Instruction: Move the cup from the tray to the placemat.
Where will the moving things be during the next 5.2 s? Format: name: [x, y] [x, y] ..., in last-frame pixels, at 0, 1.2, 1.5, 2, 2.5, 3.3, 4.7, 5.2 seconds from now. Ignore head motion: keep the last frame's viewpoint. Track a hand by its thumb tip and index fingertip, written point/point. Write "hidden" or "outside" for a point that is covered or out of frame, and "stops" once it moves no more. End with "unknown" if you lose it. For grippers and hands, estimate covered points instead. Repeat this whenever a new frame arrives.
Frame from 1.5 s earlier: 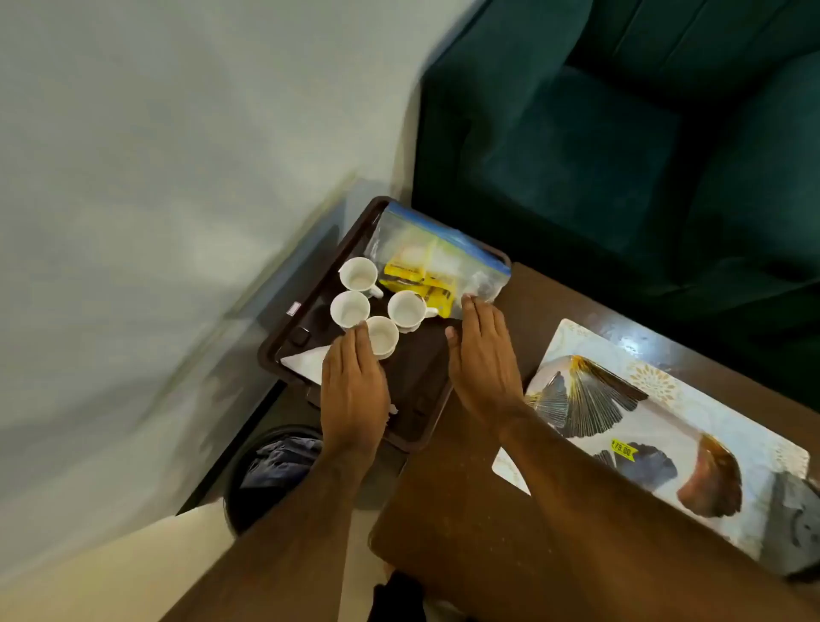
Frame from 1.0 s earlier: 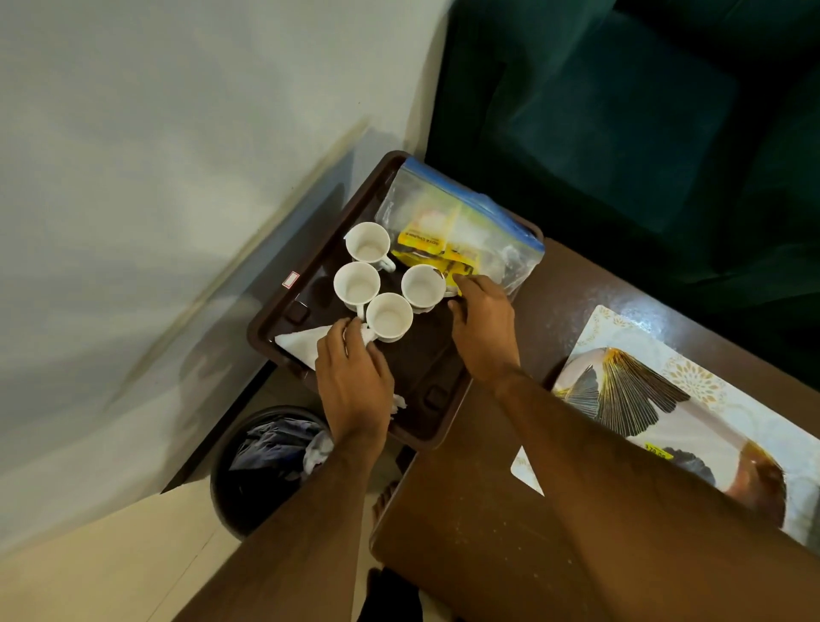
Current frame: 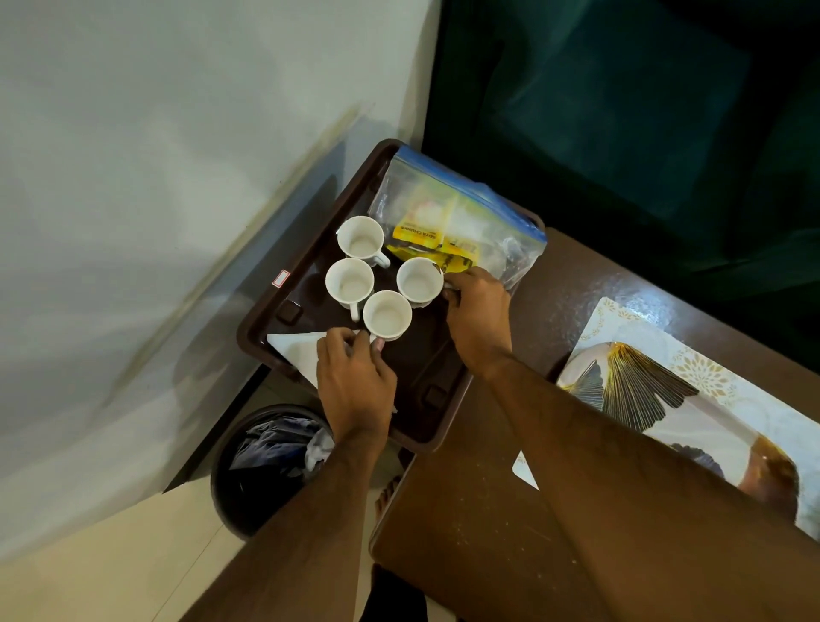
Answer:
white cup: [387, 315] [423, 298] [481, 294] [647, 349] [698, 405] [672, 438] [651, 455] [661, 456]
white cup: [419, 281] [475, 279] [542, 280] [730, 361] [766, 433] [736, 471] [712, 494] [717, 494]
left hand: [373, 346]/[369, 346] [414, 331]/[411, 330] [469, 330]/[466, 326] [634, 380]/[626, 374] [690, 429]/[677, 425] [667, 462]/[650, 457] [648, 485]/[636, 481] [656, 485]/[627, 469]
right hand: [454, 293]/[441, 280] [498, 305]/[493, 298] [558, 311]/[553, 306] [732, 394]/[729, 388] [767, 468]/[757, 471] [734, 504]/[723, 504] [700, 526]/[701, 529] [724, 531]/[740, 533]

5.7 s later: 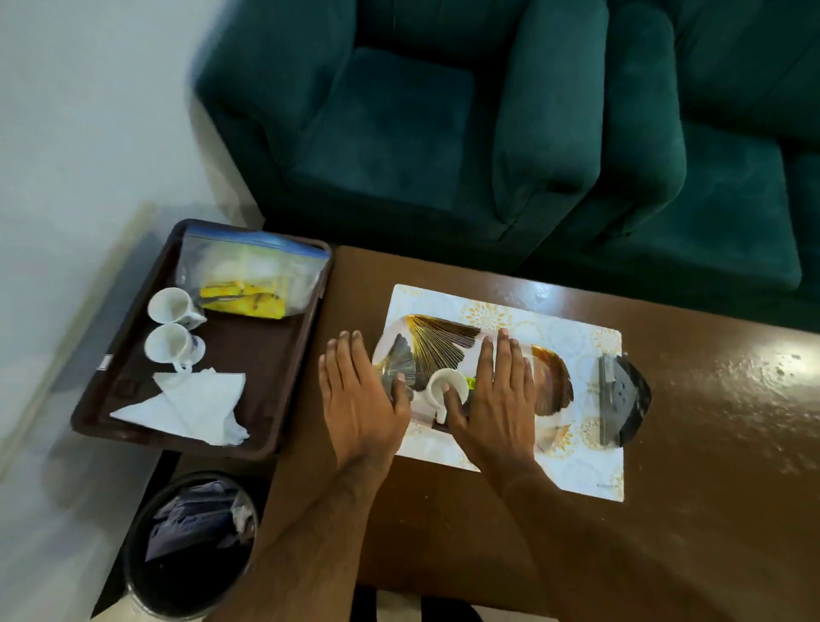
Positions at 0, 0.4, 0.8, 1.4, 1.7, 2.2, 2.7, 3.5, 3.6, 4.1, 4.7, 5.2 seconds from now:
white cup: [170, 345] [170, 345] [170, 345] [170, 345] [168, 343] [163, 342] [158, 329] [398, 292] [419, 298] [460, 337] [459, 343] [456, 348]
white cup: [173, 308] [173, 308] [173, 308] [173, 308] [171, 305] [171, 304] [186, 291] [440, 284] [461, 296] [501, 340] [493, 360] [494, 356]
left hand: [399, 375]/[354, 336] [271, 338]/[209, 308] [177, 357]/[120, 343] [177, 366]/[169, 374] [177, 360]/[181, 374] [173, 362]/[185, 369] [165, 350]/[175, 359] [376, 316]/[375, 304] [394, 321]/[395, 309] [432, 329]/[445, 319] [452, 326]/[456, 326] [434, 328]/[456, 307]
right hand: [448, 380]/[490, 339] [329, 334]/[365, 286] [206, 333]/[235, 284] [191, 320]/[202, 316] [185, 315]/[195, 322] [188, 310]/[191, 318] [206, 297]/[208, 302] [466, 290]/[460, 285] [490, 304]/[485, 306] [527, 338]/[520, 335] [515, 343]/[504, 340] [518, 330]/[498, 323]

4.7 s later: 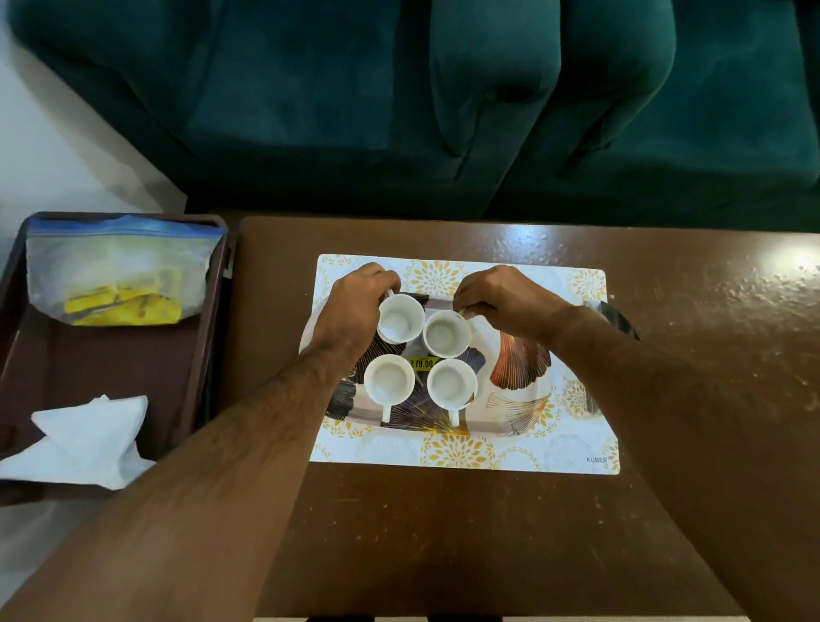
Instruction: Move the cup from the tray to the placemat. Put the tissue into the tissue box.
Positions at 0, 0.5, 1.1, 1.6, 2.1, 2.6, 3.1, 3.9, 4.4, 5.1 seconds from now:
white folded tissues: [82, 445] [82, 445] [82, 445] [82, 445] [82, 445] [82, 445] [82, 445] [82, 445] [82, 445] [106, 437]
left hand: [385, 301]/[393, 299] [366, 305]/[393, 275] [423, 353]/[407, 293] [413, 352]/[409, 292] [425, 353]/[400, 277] [412, 381]/[364, 343] [420, 388]/[379, 350] [375, 359]/[324, 304] [162, 367]/[82, 314] [40, 443]/[7, 427]
right hand: [469, 309]/[456, 308] [472, 292]/[446, 286] [432, 350]/[445, 295] [440, 352]/[443, 291] [429, 347]/[448, 280] [429, 379]/[472, 350] [423, 385]/[463, 357] [403, 341]/[448, 296] [167, 360]/[206, 282] [86, 441]/[119, 391]

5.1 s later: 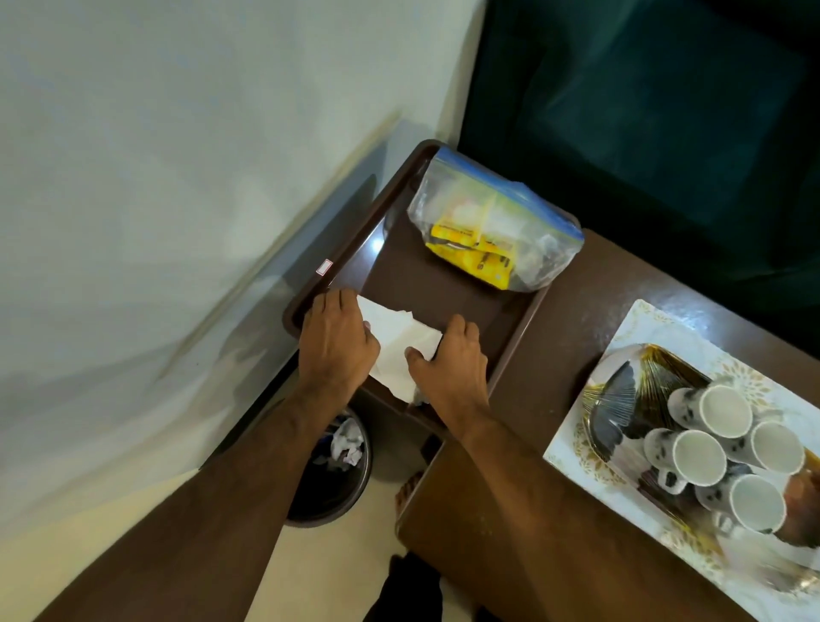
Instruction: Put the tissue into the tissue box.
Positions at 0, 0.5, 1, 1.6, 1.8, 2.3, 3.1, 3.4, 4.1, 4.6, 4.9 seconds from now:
white folded tissues: [395, 346] [400, 347] [393, 347] [393, 348] [392, 346] [393, 351] [409, 316] [411, 326] [425, 305] [475, 296] [529, 296]
left hand: [367, 327]/[350, 299] [371, 312]/[351, 296] [351, 322]/[341, 311] [362, 331]/[343, 322] [355, 328]/[334, 332] [369, 324]/[341, 330] [386, 304]/[378, 304] [396, 336]/[400, 302] [412, 310]/[413, 293] [461, 294]/[462, 283] [511, 291]/[516, 279]
right hand: [409, 349]/[442, 322] [415, 363]/[440, 323] [418, 348]/[426, 323] [411, 350]/[422, 333] [417, 352]/[419, 325] [403, 362]/[414, 347] [427, 340]/[427, 316] [436, 347]/[428, 320] [430, 314]/[445, 317] [492, 324]/[497, 286] [545, 323]/[556, 295]

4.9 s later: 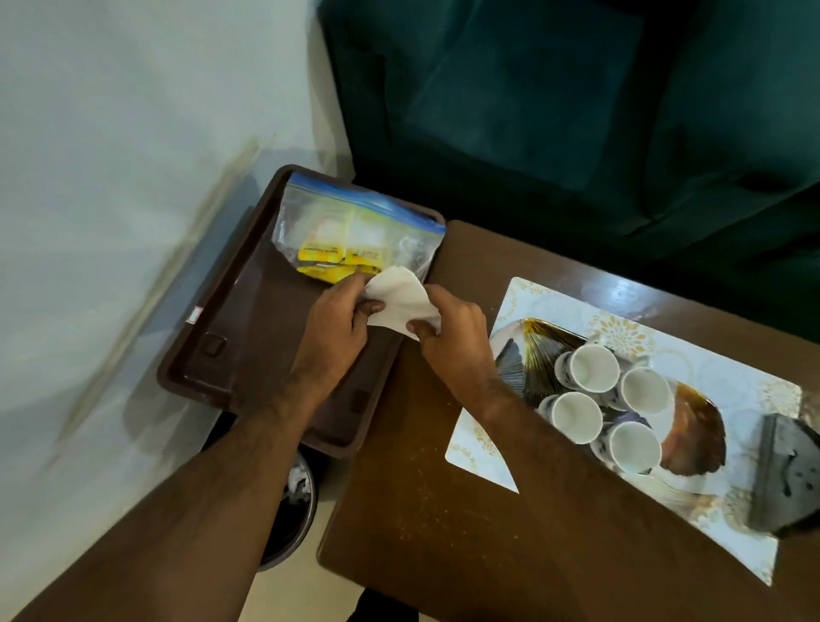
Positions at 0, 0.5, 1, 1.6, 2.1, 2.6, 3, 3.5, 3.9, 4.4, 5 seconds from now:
white folded tissues: [400, 299] [544, 306] [690, 350] outside outside outside outside outside outside outside [811, 483]
metal tissue holder: [785, 475] [785, 475] [785, 475] [785, 475] [785, 475] [779, 472] [773, 474] [776, 475] [768, 476] [765, 472] [755, 470]
left hand: [372, 301]/[375, 288] [503, 303]/[523, 285] [623, 340]/[668, 324] [802, 394]/outside outside [812, 420]/outside outside [810, 418]/outside [807, 426]/outside [799, 421]/outside [786, 422]/[811, 444]
right hand: [410, 324]/[414, 295] [542, 324]/[554, 306] [688, 369]/[698, 362] outside outside outside outside outside [815, 506]/outside [807, 503]/outside [787, 500]/[809, 499]

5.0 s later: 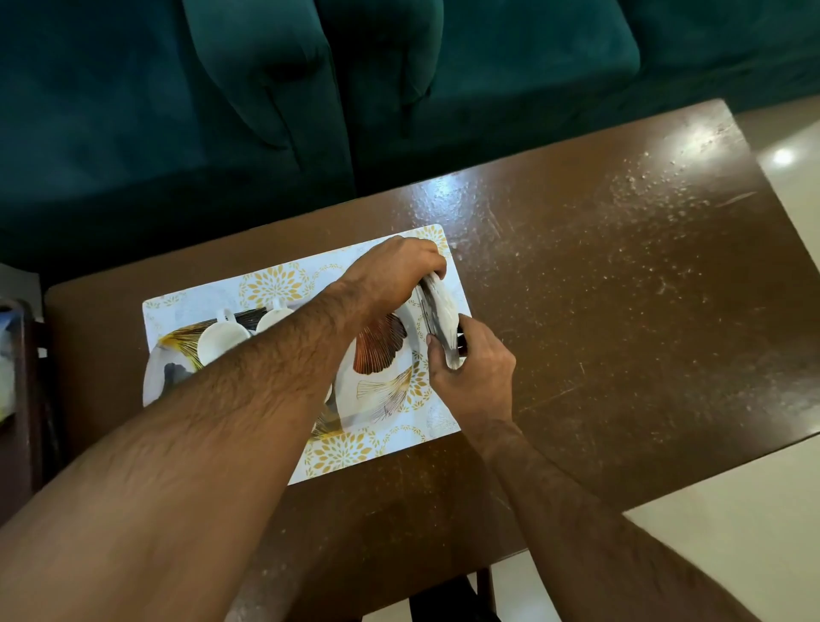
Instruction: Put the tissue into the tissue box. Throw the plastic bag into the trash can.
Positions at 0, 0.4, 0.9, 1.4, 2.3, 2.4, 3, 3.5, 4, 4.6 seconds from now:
metal tissue holder: [436, 319] [432, 319] [432, 320] [428, 297] stops
clear zip bag with yellow packets: [6, 365] [6, 365] [6, 365] [6, 365] [6, 365] [6, 365] [6, 365] [19, 364] outside outside
left hand: [403, 274]/[436, 276] [400, 278]/[432, 278] [400, 278]/[433, 274] [398, 314]/[431, 240] [8, 375]/outside outside outside outside outside outside
right hand: [432, 339]/[451, 323] [429, 340]/[446, 323] [430, 339]/[448, 322] [431, 321]/[475, 285] [52, 351]/[94, 260] outside/[28, 278] outside outside outside outside

